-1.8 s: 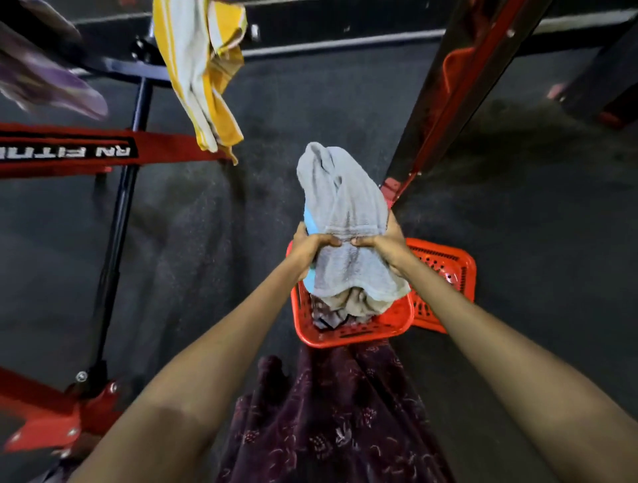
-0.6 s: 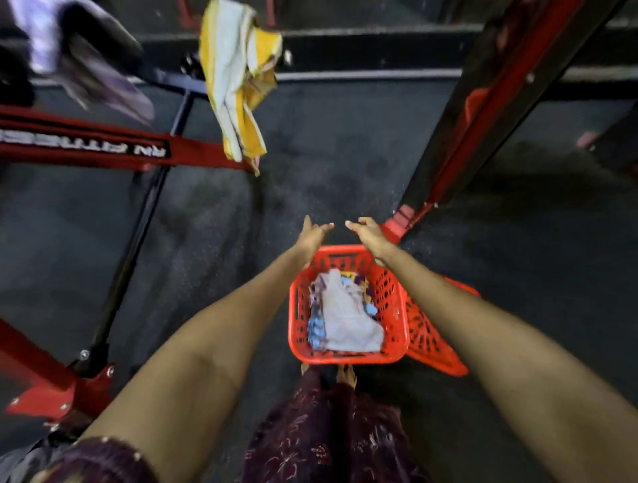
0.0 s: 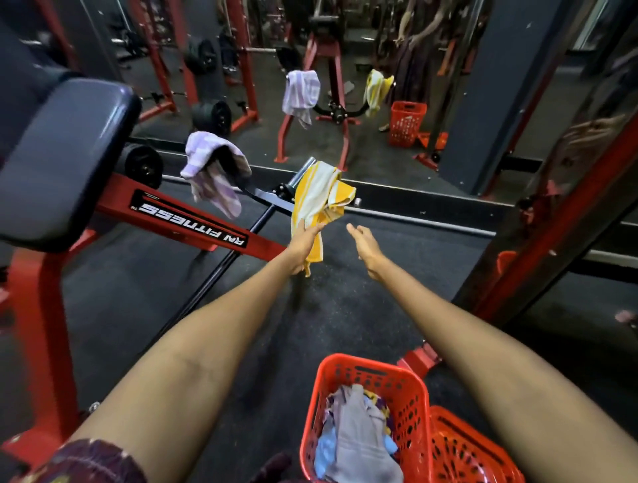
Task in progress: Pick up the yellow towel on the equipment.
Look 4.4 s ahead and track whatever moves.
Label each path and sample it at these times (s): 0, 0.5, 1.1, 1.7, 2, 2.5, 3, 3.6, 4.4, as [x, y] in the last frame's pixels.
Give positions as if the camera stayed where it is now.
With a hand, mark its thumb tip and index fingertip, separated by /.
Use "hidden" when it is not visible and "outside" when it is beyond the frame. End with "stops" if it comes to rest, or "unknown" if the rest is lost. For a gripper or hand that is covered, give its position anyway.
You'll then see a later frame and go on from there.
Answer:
yellow and white striped towel: [319, 204] [319, 204] [319, 204] [319, 204] [316, 204] [317, 207] [316, 202] [307, 198] [277, 211]
left hand: [326, 224]/[310, 221] [268, 202]/[268, 200] [259, 189]/[257, 188] [302, 160]/[302, 164] [310, 177]/[314, 174] [313, 175]/[311, 171] [313, 176]/[312, 169] [296, 177]/[293, 174] [261, 187]/[269, 195]
right hand: [348, 224]/[357, 226] [283, 204]/[292, 207] [276, 191]/[288, 198] [305, 159]/[309, 167] [316, 167]/[315, 174] [313, 174]/[330, 177] [314, 165]/[332, 180] [295, 170]/[311, 178] [281, 182]/[274, 183]

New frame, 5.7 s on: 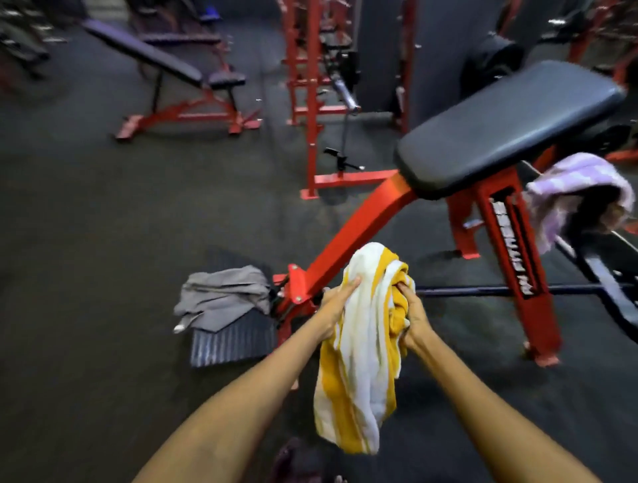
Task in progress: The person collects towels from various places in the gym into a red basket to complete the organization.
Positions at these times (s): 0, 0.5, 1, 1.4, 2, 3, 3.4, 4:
yellow and white striped towel: [364, 339] [124, 356] outside outside outside [111, 126] [173, 108] [252, 100]
left hand: [364, 276]/[367, 285] [52, 321]/[73, 323] outside outside outside [113, 92]/[120, 101] [183, 86]/[190, 91] [267, 78]/[275, 91]
right hand: [396, 282]/[379, 287] [110, 294]/[105, 308] outside outside outside [118, 99]/[139, 107] [185, 93]/[191, 93] [260, 86]/[275, 94]

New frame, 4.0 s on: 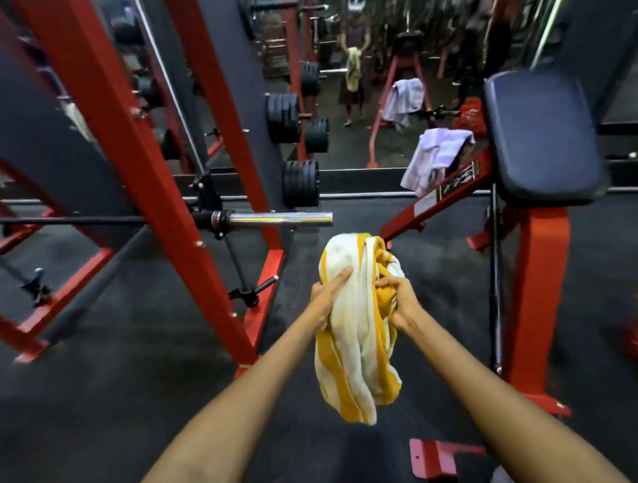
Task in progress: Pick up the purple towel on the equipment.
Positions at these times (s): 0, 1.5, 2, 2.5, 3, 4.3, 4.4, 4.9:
yellow and white striped towel: [357, 324] [388, 152] [396, 141] [419, 132] [423, 127] [410, 117] stops
purple and white striped towel: [435, 157] [435, 157] [435, 157] [435, 157] [451, 156] [439, 138] stops
left hand: [350, 269]/[339, 277] [390, 126]/[389, 142] [400, 118]/[395, 135] [425, 110]/[420, 119] [427, 108]/[420, 124] [409, 103]/[405, 105] [411, 102]/[408, 103] [426, 103]/[424, 107]
right hand: [369, 289]/[366, 276] [401, 136]/[396, 134] [409, 127]/[405, 125] [435, 123]/[447, 126] [445, 130]/[459, 139] [456, 108]/[441, 111] [445, 99]/[437, 106] [452, 96]/[450, 111]

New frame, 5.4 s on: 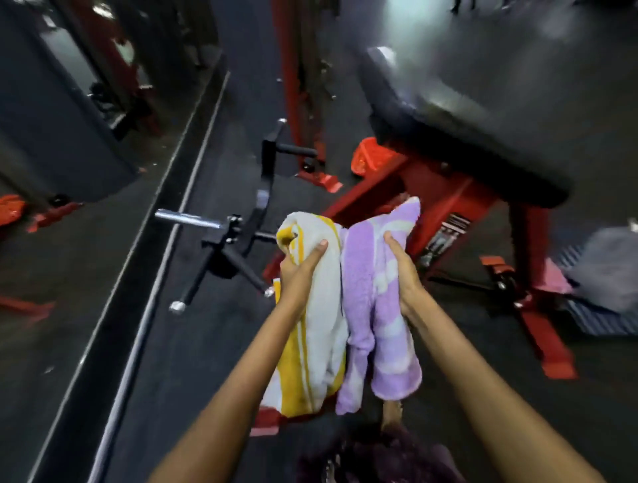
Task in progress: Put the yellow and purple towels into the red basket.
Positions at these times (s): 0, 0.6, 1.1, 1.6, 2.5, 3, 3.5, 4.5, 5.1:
yellow and white striped towel: [311, 311] [568, 346] outside outside outside outside outside outside outside
purple and white striped towel: [379, 304] outside outside outside outside outside outside outside outside
left hand: [325, 243]/[315, 242] [637, 276]/[597, 268] outside outside outside outside outside outside outside
right hand: [382, 230]/[365, 244] outside outside outside outside outside outside outside outside

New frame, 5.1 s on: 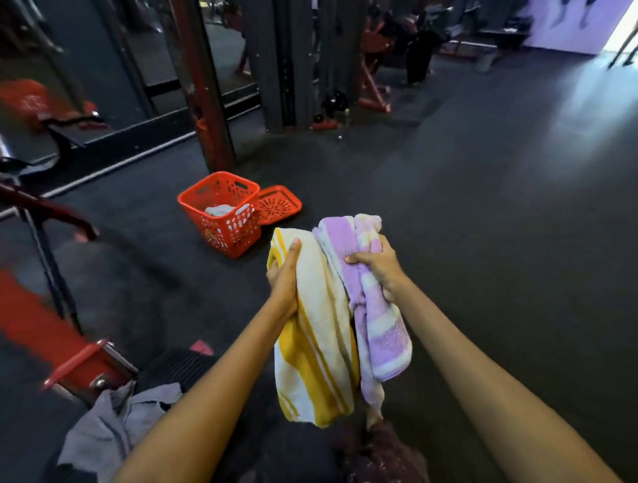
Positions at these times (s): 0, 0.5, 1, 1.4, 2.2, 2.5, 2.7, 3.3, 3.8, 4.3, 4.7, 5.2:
yellow and white striped towel: [313, 325] [330, 216] [267, 156] [237, 119] [205, 100] [192, 111] [192, 124] [209, 187] [215, 209] [221, 229] [217, 219] [200, 162]
purple and white striped towel: [367, 299] [359, 186] [290, 133] [256, 101] [214, 80] [200, 92] [201, 111] [216, 171] [229, 192] [236, 212] [232, 202] [210, 146]
left hand: [299, 241]/[294, 246] [293, 184]/[288, 196] [239, 142]/[234, 151] [226, 120]/[224, 123] [176, 102]/[184, 106] [171, 118]/[178, 116] [174, 131]/[180, 127] [198, 185]/[205, 185] [228, 202]/[206, 200] [232, 224]/[213, 223] [222, 215]/[209, 216] [180, 142]/[177, 147]
right hand: [345, 256]/[361, 235] [327, 183]/[326, 165] [268, 141]/[267, 132] [243, 117]/[241, 106] [211, 103]/[205, 96] [206, 115]/[203, 109] [209, 129]/[204, 123] [229, 174]/[222, 170] [232, 199]/[215, 196] [234, 218]/[224, 217] [232, 208]/[222, 208] [184, 137]/[186, 142]

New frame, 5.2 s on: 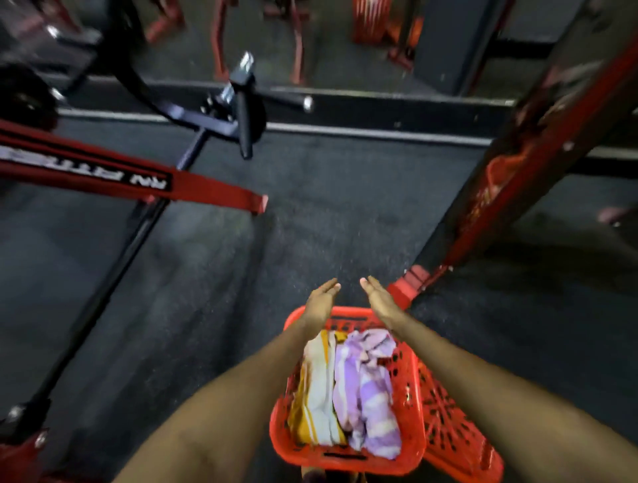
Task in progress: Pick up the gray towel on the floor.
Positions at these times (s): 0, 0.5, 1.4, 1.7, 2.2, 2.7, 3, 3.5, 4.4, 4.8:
left hand: [338, 292]/[335, 285] [228, 123]/[222, 129] unknown
right hand: [360, 283]/[367, 279] [297, 110]/[314, 116] unknown

